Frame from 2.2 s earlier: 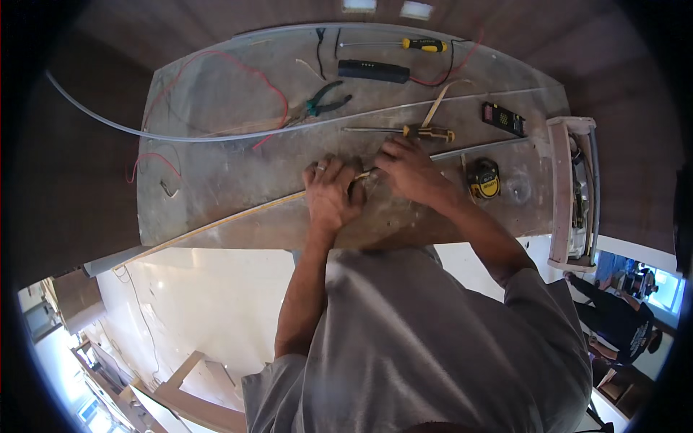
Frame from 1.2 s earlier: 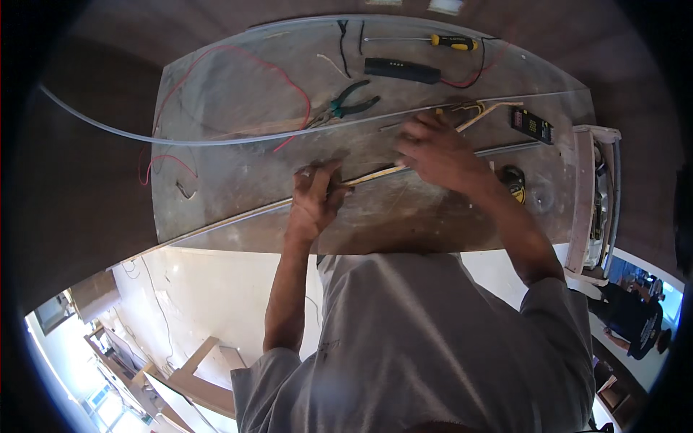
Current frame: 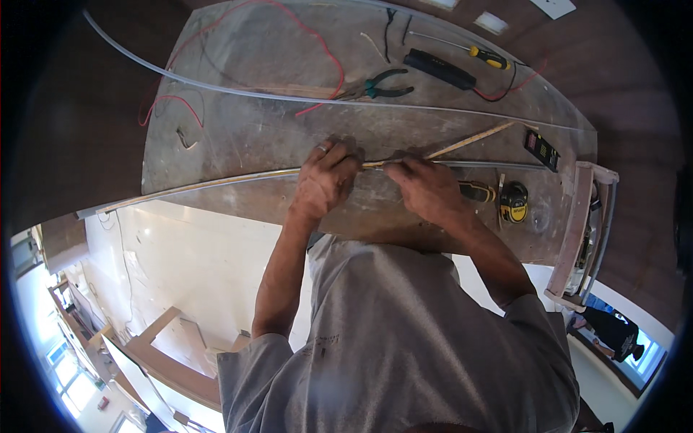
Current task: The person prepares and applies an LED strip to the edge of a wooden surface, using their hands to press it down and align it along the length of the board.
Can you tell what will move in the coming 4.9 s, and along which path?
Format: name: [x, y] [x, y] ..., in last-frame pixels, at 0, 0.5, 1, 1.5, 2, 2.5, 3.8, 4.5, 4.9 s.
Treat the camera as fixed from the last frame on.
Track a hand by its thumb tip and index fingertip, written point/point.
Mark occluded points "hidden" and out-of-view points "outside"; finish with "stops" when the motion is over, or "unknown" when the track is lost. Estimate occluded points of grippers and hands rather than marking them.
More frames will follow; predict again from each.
yellow LED strip: [364, 166] [368, 167] [372, 168] [368, 160] [366, 163] [387, 162] [375, 163] [385, 164] [384, 165]
long aluminium channel: [364, 168] [368, 168] [372, 168] [367, 163] [366, 167] [387, 165] [373, 164] [385, 166] [385, 167]
screwdriver with worn brown and yellow handle: [446, 184] [444, 184] [443, 186] [440, 150] [454, 119] stops
left hand: [351, 172]/[360, 160] [362, 171]/[369, 160] [363, 171]/[367, 168] [368, 164]/[370, 149] [362, 172]/[370, 150] [379, 163]/[386, 154] [366, 165]/[372, 148] [374, 168]/[376, 164] [379, 171]/[379, 166]
right hand: [402, 180]/[394, 169] [401, 183]/[392, 170] [400, 184]/[389, 170] [425, 158]/[414, 140] [405, 163]/[404, 154] [403, 165]/[409, 157] [387, 171]/[400, 165] [409, 163]/[417, 157] [396, 163]/[404, 157]

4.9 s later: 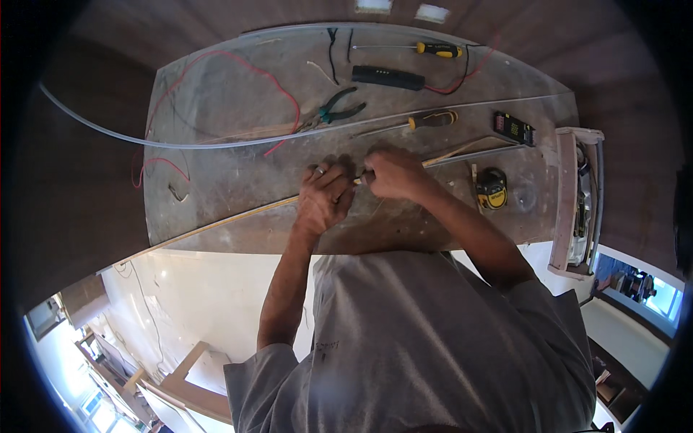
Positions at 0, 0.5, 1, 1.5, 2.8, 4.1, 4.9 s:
yellow LED strip: [356, 181] [354, 180] [344, 180] [344, 177] [358, 177] [372, 173] [355, 176]
long aluminium channel: [356, 183] [354, 184] [344, 183] [344, 179] [358, 181] [372, 176] [355, 179]
left hand: [352, 189]/[350, 184] [349, 181]/[349, 176] [344, 170]/[341, 164] [331, 174]/[334, 167] [362, 180]/[360, 169] [363, 177]/[361, 172] [358, 179]/[357, 167]
right hand: [367, 177]/[375, 169] [371, 172]/[376, 166] [369, 170]/[368, 165] [357, 171]/[361, 164] [382, 174]/[377, 167] [388, 177]/[381, 169] [374, 179]/[374, 171]

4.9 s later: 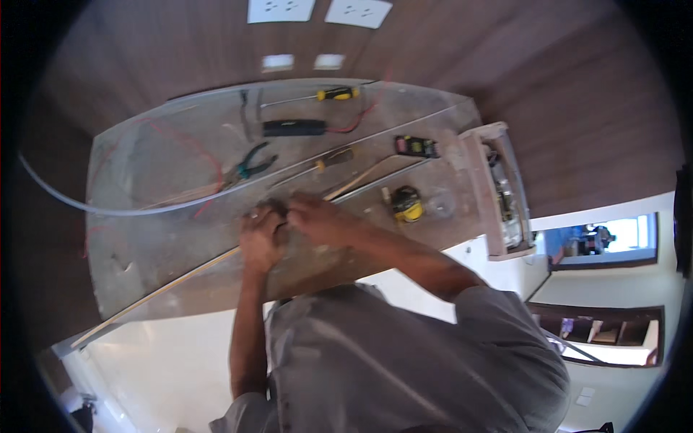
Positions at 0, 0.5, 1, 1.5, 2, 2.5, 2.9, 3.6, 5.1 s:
yellow LED strip: [281, 224] [286, 221] [267, 234] [310, 209] [322, 203] [329, 205] [342, 201] [331, 204] [261, 237]
long aluminium channel: [281, 226] [287, 224] [270, 236] [307, 215] [322, 205] [330, 207] [342, 203] [331, 207] [262, 240]
left hand: [284, 226]/[281, 215] [279, 227]/[281, 216] [258, 238]/[259, 231] [318, 218]/[319, 196] [359, 186]/[365, 178] [362, 188]/[366, 180] [373, 187]/[377, 180] [386, 190]/[385, 169] [261, 238]/[258, 223]
right hand: [299, 223]/[297, 215] [393, 158]/[396, 152] [409, 165]/[408, 162] [402, 165]/[405, 165] [406, 170]/[405, 166] [403, 180]/[401, 172] [402, 179]/[404, 172] [410, 176]/[411, 169] [282, 231]/[274, 225]

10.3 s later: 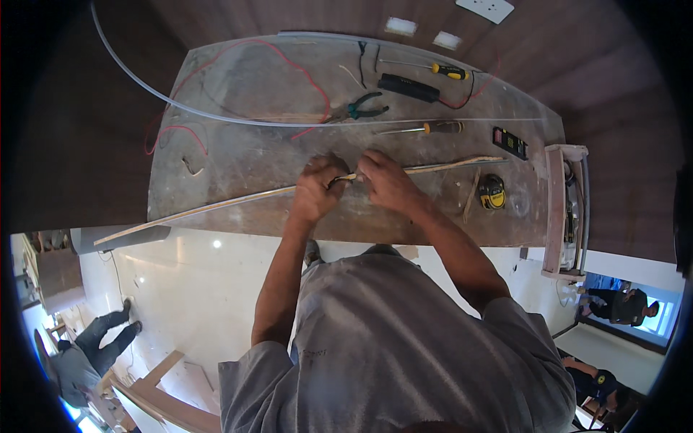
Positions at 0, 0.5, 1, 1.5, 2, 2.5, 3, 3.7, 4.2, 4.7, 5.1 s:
yellow LED strip: [348, 178] [349, 177] [351, 177] [350, 179] [350, 178] [354, 177] [357, 176] [386, 176] [474, 174] [493, 168] [488, 165]
long aluminium channel: [348, 182] [349, 180] [351, 181] [350, 182] [350, 181] [354, 180] [357, 179] [386, 177] [474, 175] [493, 169] [488, 166]
left hand: [342, 180]/[344, 169] [345, 177]/[347, 172] [344, 178]/[348, 172] [344, 180]/[347, 175] [343, 180]/[348, 171] [344, 181]/[346, 175] [350, 182]/[352, 173] [441, 166]/[442, 157] [534, 148]/[537, 139] [547, 148]/[549, 142] [543, 145]/[542, 141]
right hand: [368, 179]/[365, 170] [364, 182]/[360, 172] [366, 184]/[359, 173] [367, 180]/[360, 174] [366, 182]/[358, 169] [368, 179]/[362, 171] [373, 180]/[368, 170] [470, 159]/[468, 150] [562, 141]/[565, 135] [575, 143]/[577, 137] [566, 143]/[568, 136]

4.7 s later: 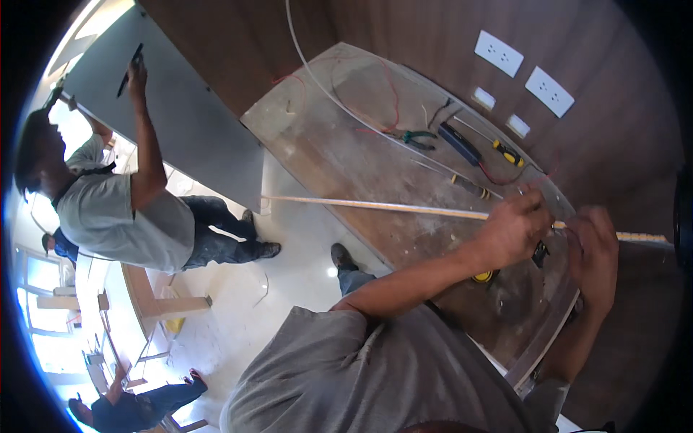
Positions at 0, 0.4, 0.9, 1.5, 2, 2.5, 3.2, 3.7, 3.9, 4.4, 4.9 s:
yellow LED strip: [476, 215] [477, 216] [483, 215] [484, 217] [480, 218] [480, 218] [423, 203] [390, 191] [384, 195] [339, 181] [362, 188]
long aluminium channel: [476, 216] [477, 217] [483, 216] [484, 218] [480, 219] [480, 219] [423, 204] [388, 193] [383, 196] [338, 182] [361, 190]
left hand: [544, 231]/[547, 222] [546, 231]/[545, 224] [548, 237]/[547, 228] [547, 238]/[546, 232] [544, 235]/[543, 230] [543, 238]/[542, 232] [475, 228]/[481, 217] [382, 191]/[386, 187] [376, 193]/[379, 190] [334, 183]/[338, 178] [357, 189]/[362, 183]
right hand: [575, 232]/[575, 220] [569, 236]/[571, 226] [571, 240]/[574, 229] [571, 243]/[572, 232] [567, 240]/[569, 230] [568, 242]/[569, 231] [501, 228]/[503, 218] [401, 200]/[403, 191] [392, 204]/[395, 195] [352, 194]/[352, 184] [369, 194]/[371, 184]

